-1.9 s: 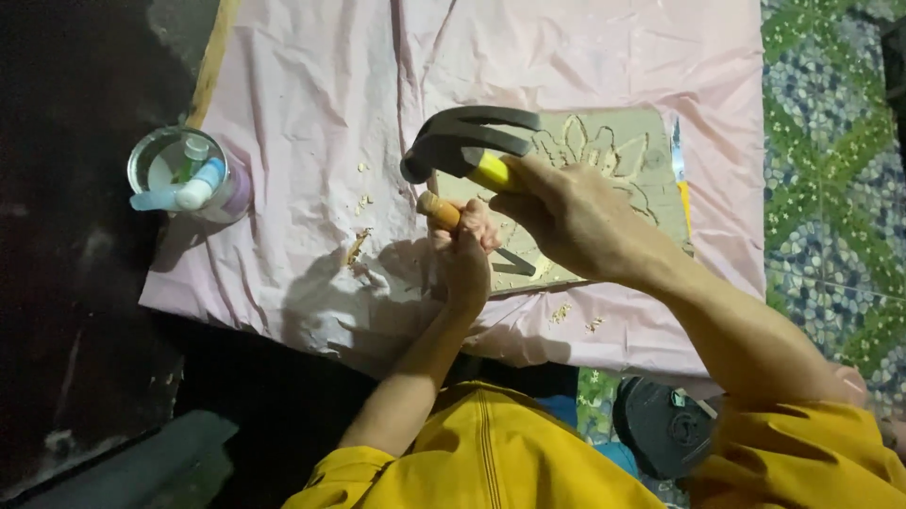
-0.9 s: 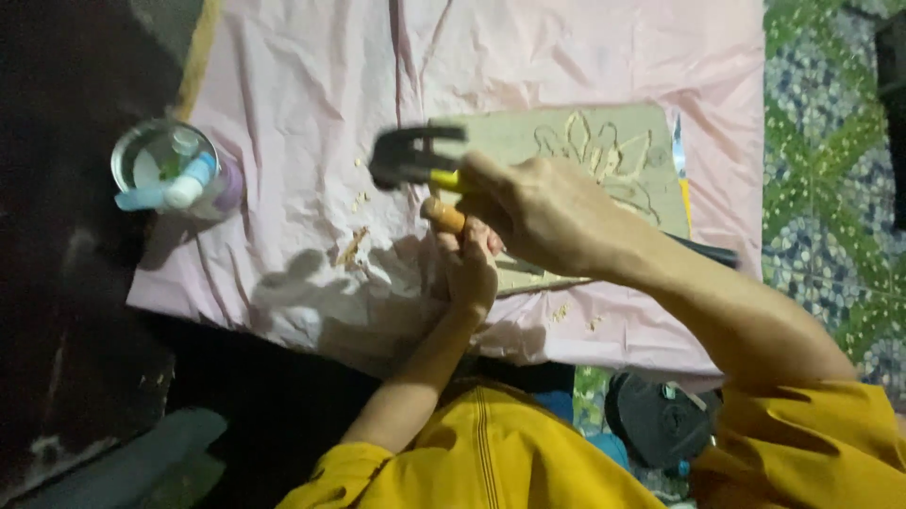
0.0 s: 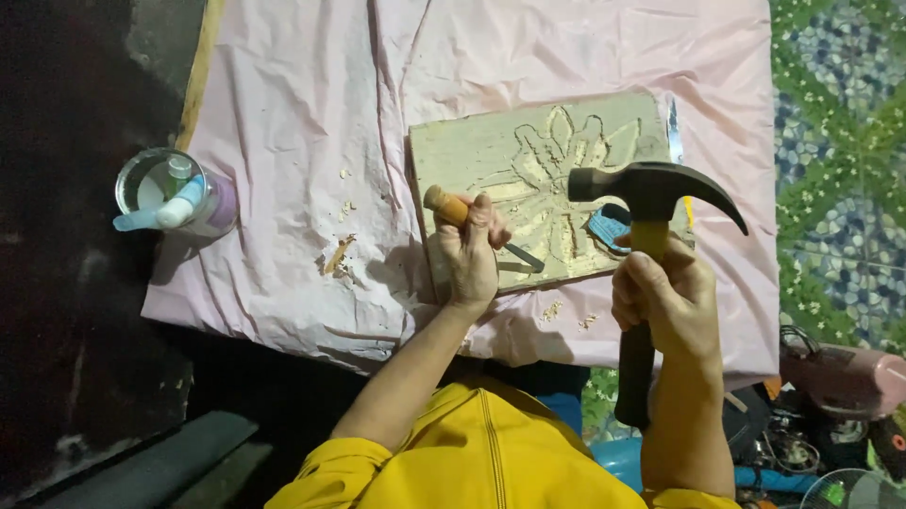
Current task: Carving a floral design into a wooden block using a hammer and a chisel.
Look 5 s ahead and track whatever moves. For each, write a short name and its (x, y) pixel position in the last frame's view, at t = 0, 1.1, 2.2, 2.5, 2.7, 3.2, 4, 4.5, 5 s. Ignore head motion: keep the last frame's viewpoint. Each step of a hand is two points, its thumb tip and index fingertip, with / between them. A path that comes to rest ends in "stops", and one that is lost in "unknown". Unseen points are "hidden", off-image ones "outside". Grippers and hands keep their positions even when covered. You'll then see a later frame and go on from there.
claw hammer with yellow and black handle: (648, 240) (664, 255) (667, 273) (677, 280) (676, 278) (675, 280) (690, 284) stops
wooden-handled chisel: (481, 229) (503, 217) (507, 205) (521, 201) (522, 204) (518, 202) (548, 204) (533, 204) (539, 206)
left hand: (484, 198)/(477, 204) (521, 189)/(513, 195) (538, 192)/(530, 193) (558, 194)/(547, 187) (561, 197)/(552, 193) (547, 188)/(539, 189) (561, 211)/(573, 187) (560, 206)/(548, 174) (555, 210)/(560, 179)
right hand: (638, 256)/(622, 240) (653, 268)/(639, 256) (655, 284)/(645, 276) (665, 289)/(651, 278) (660, 289)/(648, 279) (661, 288)/(649, 279) (674, 294)/(665, 296) (675, 294)/(662, 286) (672, 293)/(659, 287)

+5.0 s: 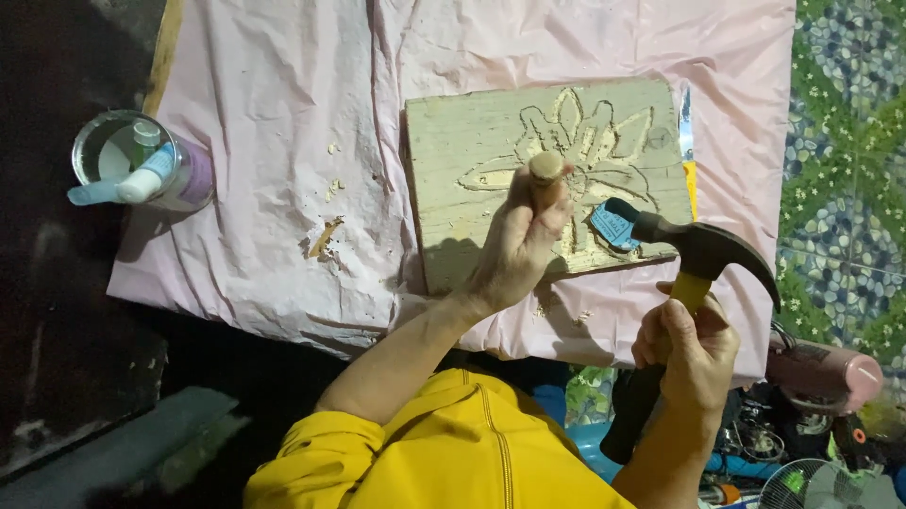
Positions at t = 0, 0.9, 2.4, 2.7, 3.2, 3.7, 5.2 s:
claw hammer with yellow and black handle: (689, 293) (778, 350) (775, 364) (760, 367) (747, 361) (736, 354) (739, 364)
wooden-handled chisel: (544, 202) (629, 266) (629, 273) (626, 266) (619, 274) (614, 269) (615, 278)
left hand: (560, 208)/(568, 175) (676, 286)/(676, 251) (651, 283)/(673, 251) (653, 282)/(671, 247) (644, 276)/(658, 265) (643, 280)/(656, 257) (646, 300)/(657, 271)
right hand: (673, 300)/(659, 292) (734, 365)/(736, 401) (745, 366)/(733, 351) (727, 367)/(717, 351) (725, 360)/(704, 365) (716, 356)/(702, 360) (713, 362)/(697, 401)

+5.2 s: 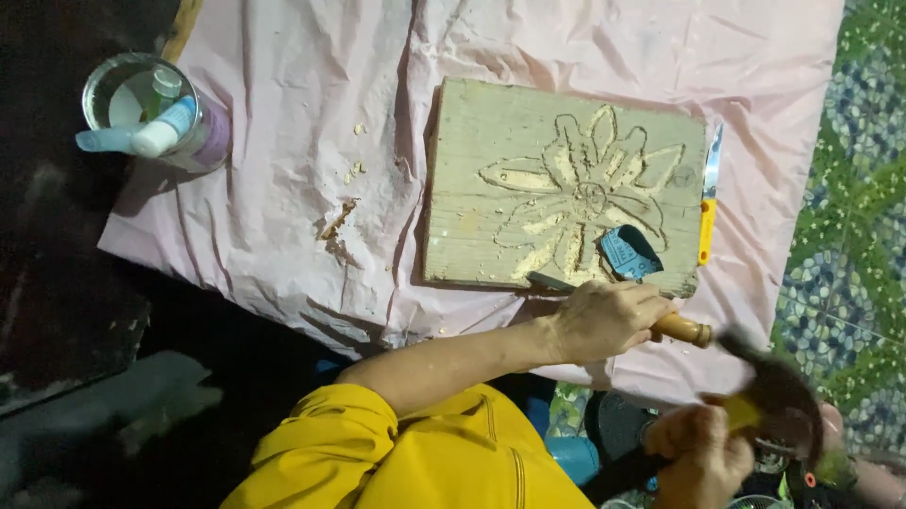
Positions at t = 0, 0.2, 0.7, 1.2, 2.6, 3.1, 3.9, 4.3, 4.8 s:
claw hammer with yellow and black handle: (738, 411) (730, 409) (732, 405) (711, 396) (693, 386) (708, 386) (692, 371) (687, 368) (742, 269)
wooden-handled chisel: (623, 308) (614, 306) (615, 306) (600, 301) (584, 289) (596, 292) (457, 211) (467, 207) (444, 259)
left hand: (650, 334)/(666, 307) (642, 318)/(647, 311) (640, 322)/(658, 306) (636, 304)/(657, 288) (625, 306)/(622, 300) (624, 318)/(647, 297) (495, 247)/(501, 219) (526, 233)/(506, 193) (469, 279)/(527, 222)
right hand: (711, 406)/(691, 442) (703, 402)/(693, 411) (717, 400)/(694, 402) (690, 394)/(677, 393) (677, 384)/(660, 382) (691, 380)/(672, 380) (675, 369)/(658, 375) (671, 368)/(655, 364) (731, 278)/(718, 283)

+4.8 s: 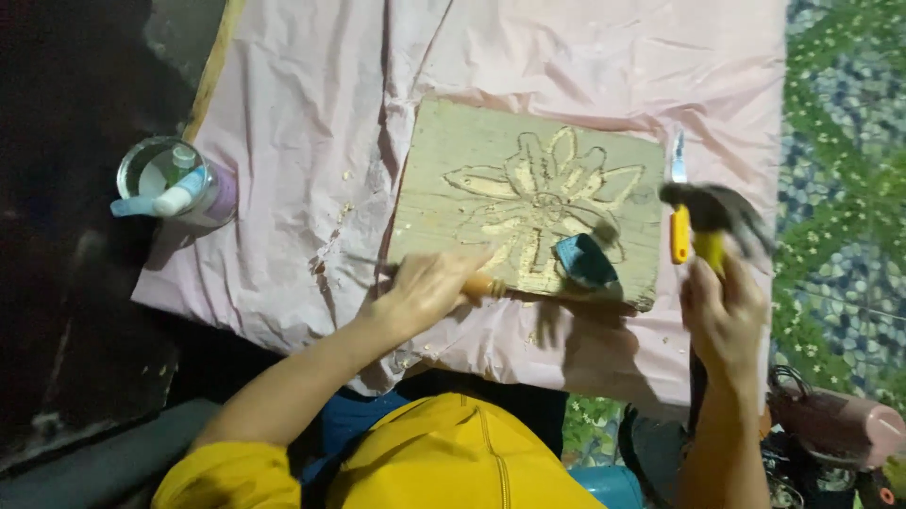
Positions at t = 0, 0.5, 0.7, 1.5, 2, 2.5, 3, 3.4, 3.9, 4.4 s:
claw hammer with yellow and black handle: (709, 254) (613, 166) (619, 180) stops
wooden-handled chisel: (430, 276) (422, 282) (431, 218) (446, 183) stops
piece of blue sandpaper: (585, 262) (585, 262) (572, 257) (504, 250) (501, 250) (498, 251) (494, 252) (462, 263) (510, 237) (479, 274)
left hand: (456, 293)/(501, 234) (445, 311)/(458, 293) (480, 229)/(473, 186) (489, 186)/(472, 156) stops
right hand: (700, 264)/(691, 271) (606, 182)/(624, 173) (577, 237)/(588, 225) (523, 245)/(516, 241) (505, 266)/(495, 264) (526, 244)/(515, 253) (521, 247)/(507, 249) (492, 260)/(480, 261) (529, 241)/(524, 234) (497, 275)/(493, 271)

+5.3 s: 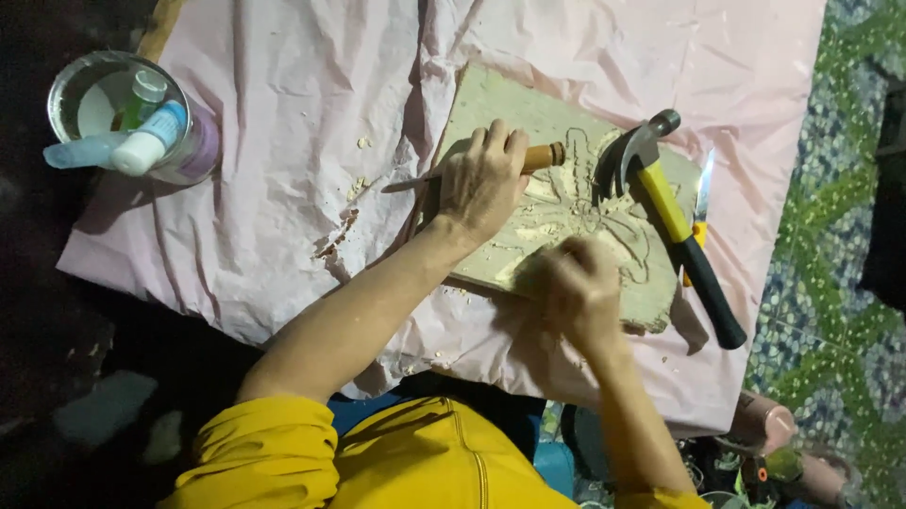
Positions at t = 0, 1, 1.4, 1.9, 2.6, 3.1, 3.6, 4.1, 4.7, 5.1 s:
piece of blue sandpaper: hidden (524, 264) (503, 278) (533, 259) (527, 271) (522, 280) (574, 246) (510, 276) (521, 265) (503, 281)
right hand: (585, 247)/(572, 243) (540, 270)/(531, 262) (521, 280)/(512, 274) (540, 265)/(538, 257) (559, 263)/(556, 266) (537, 277)/(528, 282) (598, 237)/(584, 244) (522, 278)/(517, 267) (534, 266)/(525, 262) (518, 283)/(509, 274)

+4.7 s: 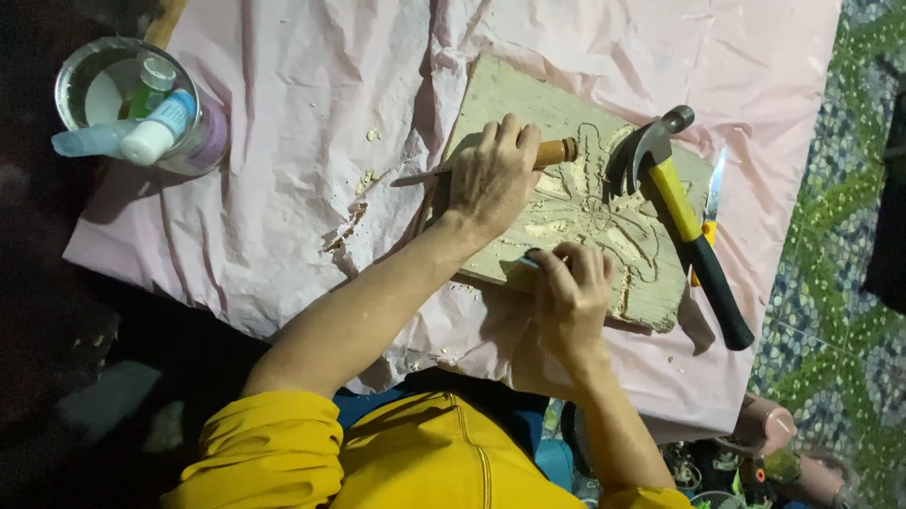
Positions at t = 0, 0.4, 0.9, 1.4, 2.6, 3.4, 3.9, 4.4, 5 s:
piece of blue sandpaper: (531, 262) (511, 277) hidden hidden (537, 256) (517, 276) (535, 267) (543, 265) (552, 263)
right hand: (544, 262)/(535, 258) (527, 280)/(518, 270) (582, 248)/(575, 253) (543, 266)/(539, 272) (553, 258)/(545, 252) (533, 281)/(527, 272) (551, 266)/(541, 262) (549, 263)/(546, 266) (567, 263)/(558, 260)

